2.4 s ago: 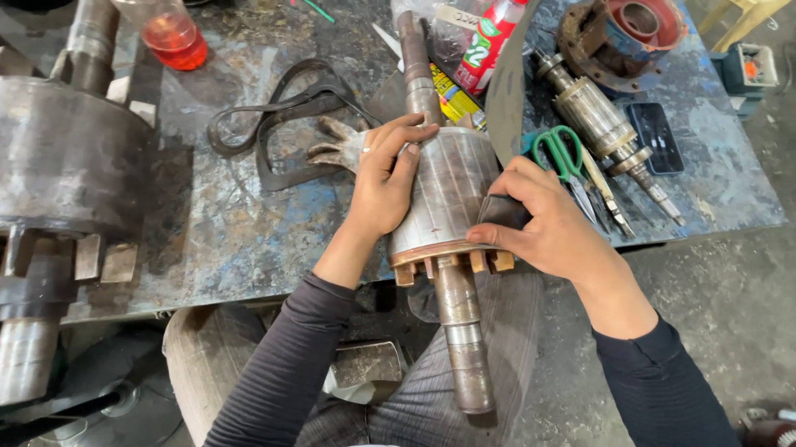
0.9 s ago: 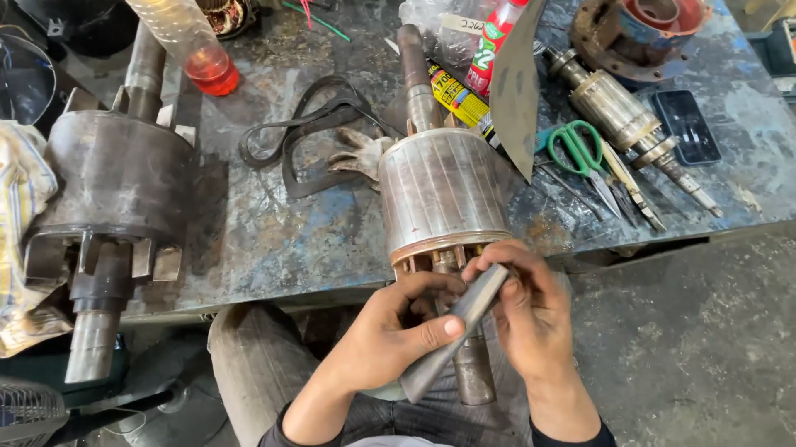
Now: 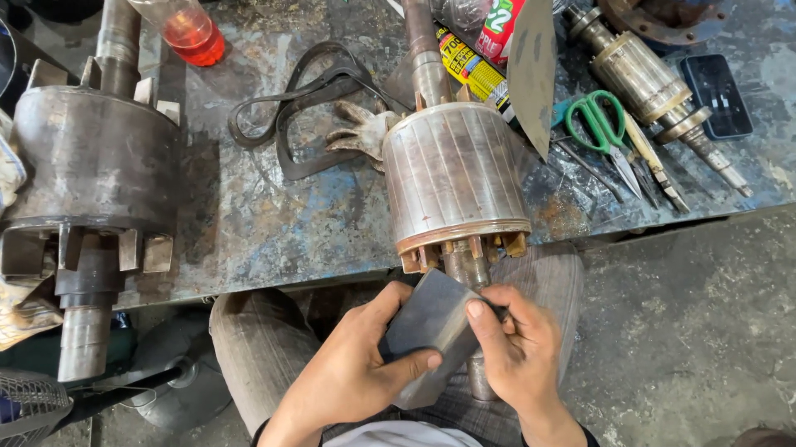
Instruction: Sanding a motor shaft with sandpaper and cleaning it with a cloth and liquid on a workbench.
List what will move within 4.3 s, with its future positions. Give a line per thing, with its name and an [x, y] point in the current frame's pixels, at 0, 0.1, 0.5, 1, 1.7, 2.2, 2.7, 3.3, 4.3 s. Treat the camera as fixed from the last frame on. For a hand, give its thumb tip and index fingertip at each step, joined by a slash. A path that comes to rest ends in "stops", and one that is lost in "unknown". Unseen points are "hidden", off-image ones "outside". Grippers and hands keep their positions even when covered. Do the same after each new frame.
folded dark gray sandpaper: [429, 333] [429, 331] [424, 349] [434, 302] [455, 278] [483, 275] [462, 282] [497, 276] [509, 269]
left hand: [441, 354]/[424, 317] [434, 346]/[423, 314] [325, 446]/[434, 328] [421, 340]/[424, 267] [437, 295]/[464, 241] [451, 330]/[471, 232] [424, 324]/[427, 245] [466, 323]/[463, 238] [510, 291]/[520, 223]
right hand: [475, 304]/[471, 314] [474, 309]/[468, 315] [499, 329]/[480, 338] [465, 352]/[460, 351] [479, 365]/[473, 362] [491, 322]/[500, 240] [504, 272]/[458, 245] [534, 285]/[500, 239] [555, 339]/[556, 329]

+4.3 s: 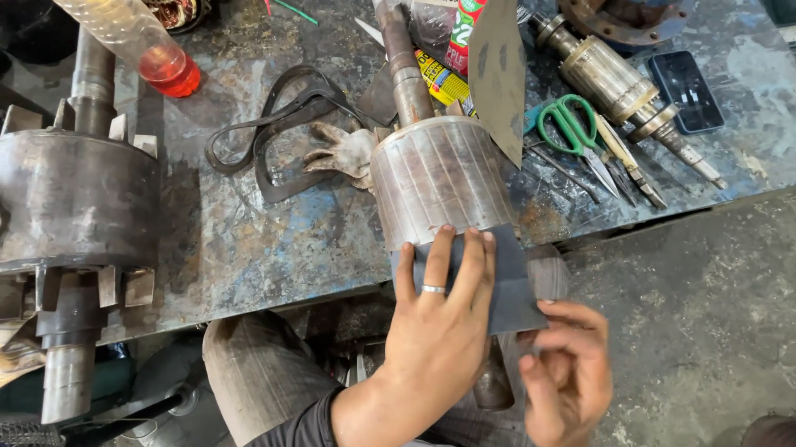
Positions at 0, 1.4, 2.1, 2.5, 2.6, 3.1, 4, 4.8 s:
folded dark gray sandpaper: [479, 283] [462, 282] [438, 287] [386, 300] [359, 322] [384, 346] [387, 371] [440, 360]
left hand: [482, 305]/[485, 238] [450, 287]/[459, 240] [407, 311]/[437, 252] [362, 343]/[375, 277] [365, 346]/[367, 302] [386, 361]/[329, 293] [403, 394]/[420, 323] [385, 173]/[392, 166]
right hand: [528, 351]/[529, 341] [446, 405]/[450, 415] [457, 399]/[450, 418] [442, 400]/[442, 427] [453, 402]/[441, 416] [422, 356]/[421, 315] [416, 377]/[425, 324] [431, 391]/[449, 344]

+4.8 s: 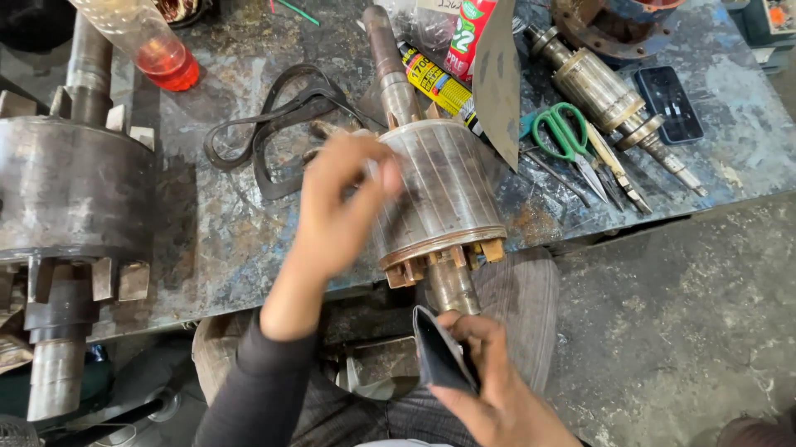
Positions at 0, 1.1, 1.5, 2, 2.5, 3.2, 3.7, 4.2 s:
silver motor rotor with copper end ring and long shaft: [433, 194] [432, 193] [438, 178] [430, 178] stops
folded dark gray sandpaper: [442, 354] [557, 250] [565, 188] [522, 165] [526, 171] [517, 206] [513, 231] [524, 187]
left hand: [397, 168]/[402, 162] [330, 159]/[315, 149] [449, 138]/[442, 109] [443, 145]/[434, 113] [444, 149]/[431, 114] stops
right hand: [434, 383]/[450, 339] [585, 241]/[573, 205] [557, 213]/[566, 152] [549, 200]/[507, 142] [545, 184]/[510, 149] [549, 205]/[498, 182] [539, 230]/[493, 206] [543, 207]/[506, 169]

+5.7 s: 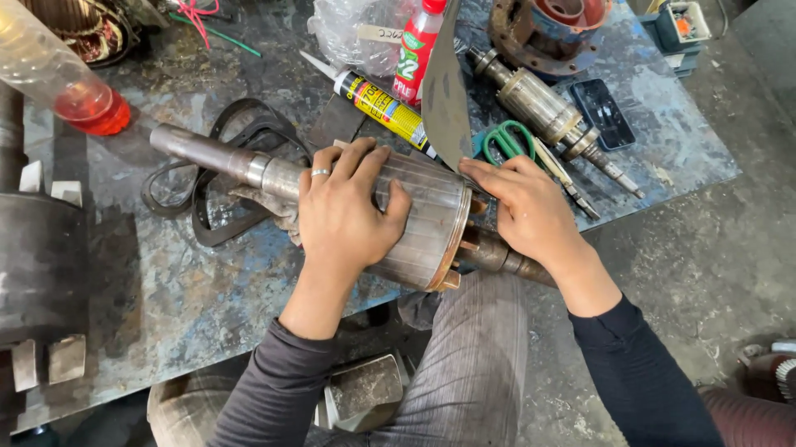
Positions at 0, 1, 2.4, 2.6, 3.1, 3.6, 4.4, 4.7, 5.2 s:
folded dark gray sandpaper: [488, 181] [493, 194] [494, 203] [481, 250] [484, 221] [486, 203] [486, 202] [489, 217] [480, 234]
left hand: [395, 185]/[386, 151] [402, 174]/[389, 146] [406, 157]/[394, 142] [404, 158]/[393, 144] stops
right hand: [508, 188]/[468, 170] [510, 203]/[466, 182] [502, 211]/[464, 188] [495, 258]/[451, 240] [496, 227]/[457, 205] [506, 195]/[466, 175] [506, 192]/[465, 170] [500, 223]/[462, 197] [500, 234]/[456, 212]

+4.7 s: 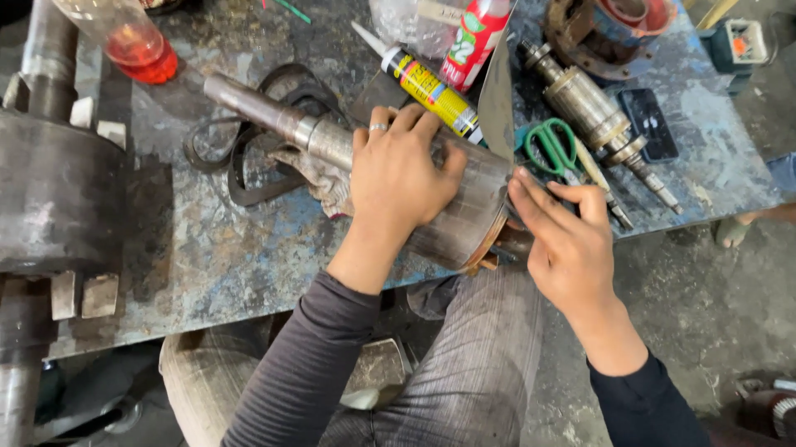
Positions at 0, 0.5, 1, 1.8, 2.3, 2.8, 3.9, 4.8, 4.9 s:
silver motor rotor with copper end ring and long shaft: [433, 196] [439, 192] [440, 197] [434, 186] [436, 185] [438, 188] [447, 174] stops
folded dark gray sandpaper: [532, 209] [520, 225] [538, 174] [533, 185] [538, 189] [522, 240] [543, 198] [515, 248] [525, 238]
left hand: [449, 149]/[438, 129] [449, 143]/[439, 124] [446, 152]/[436, 132] [441, 159]/[434, 127] [444, 154]/[435, 125] [452, 139]/[434, 131] [470, 106]/[445, 113] stops
right hand: [543, 217]/[507, 185] [540, 228]/[500, 199] [547, 176]/[513, 157] [553, 193]/[515, 166] [552, 185]/[513, 171] [520, 242]/[492, 229] [536, 197]/[514, 182] [513, 258]/[496, 221] [524, 246]/[505, 205]

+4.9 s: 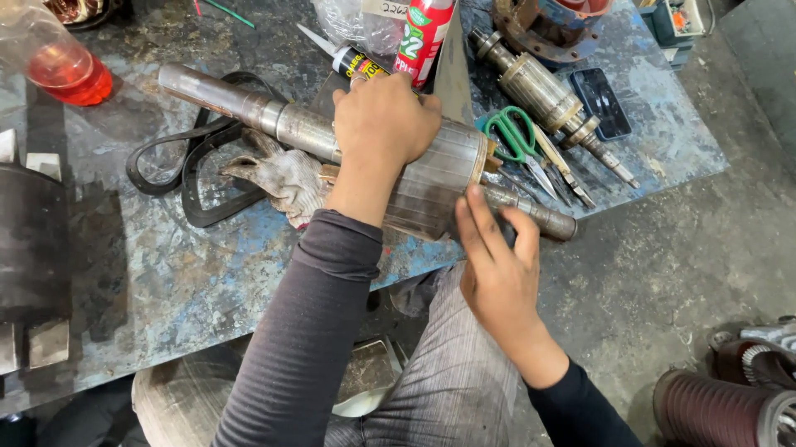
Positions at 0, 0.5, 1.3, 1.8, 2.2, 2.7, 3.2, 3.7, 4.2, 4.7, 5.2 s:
folded dark gray sandpaper: [488, 228] [468, 236] [511, 245] [481, 219] [471, 244] [488, 204] [491, 193] [461, 253] [486, 203] [479, 212] [474, 219]
right hand: [488, 236]/[464, 198] [470, 242]/[448, 213] [501, 243]/[513, 237] [478, 180]/[502, 167] [465, 204]/[497, 180] [478, 171]/[514, 146] [480, 160]/[517, 136] [454, 222]/[486, 205] [483, 164]/[507, 153] [474, 176]/[493, 167] [473, 190]/[491, 175]

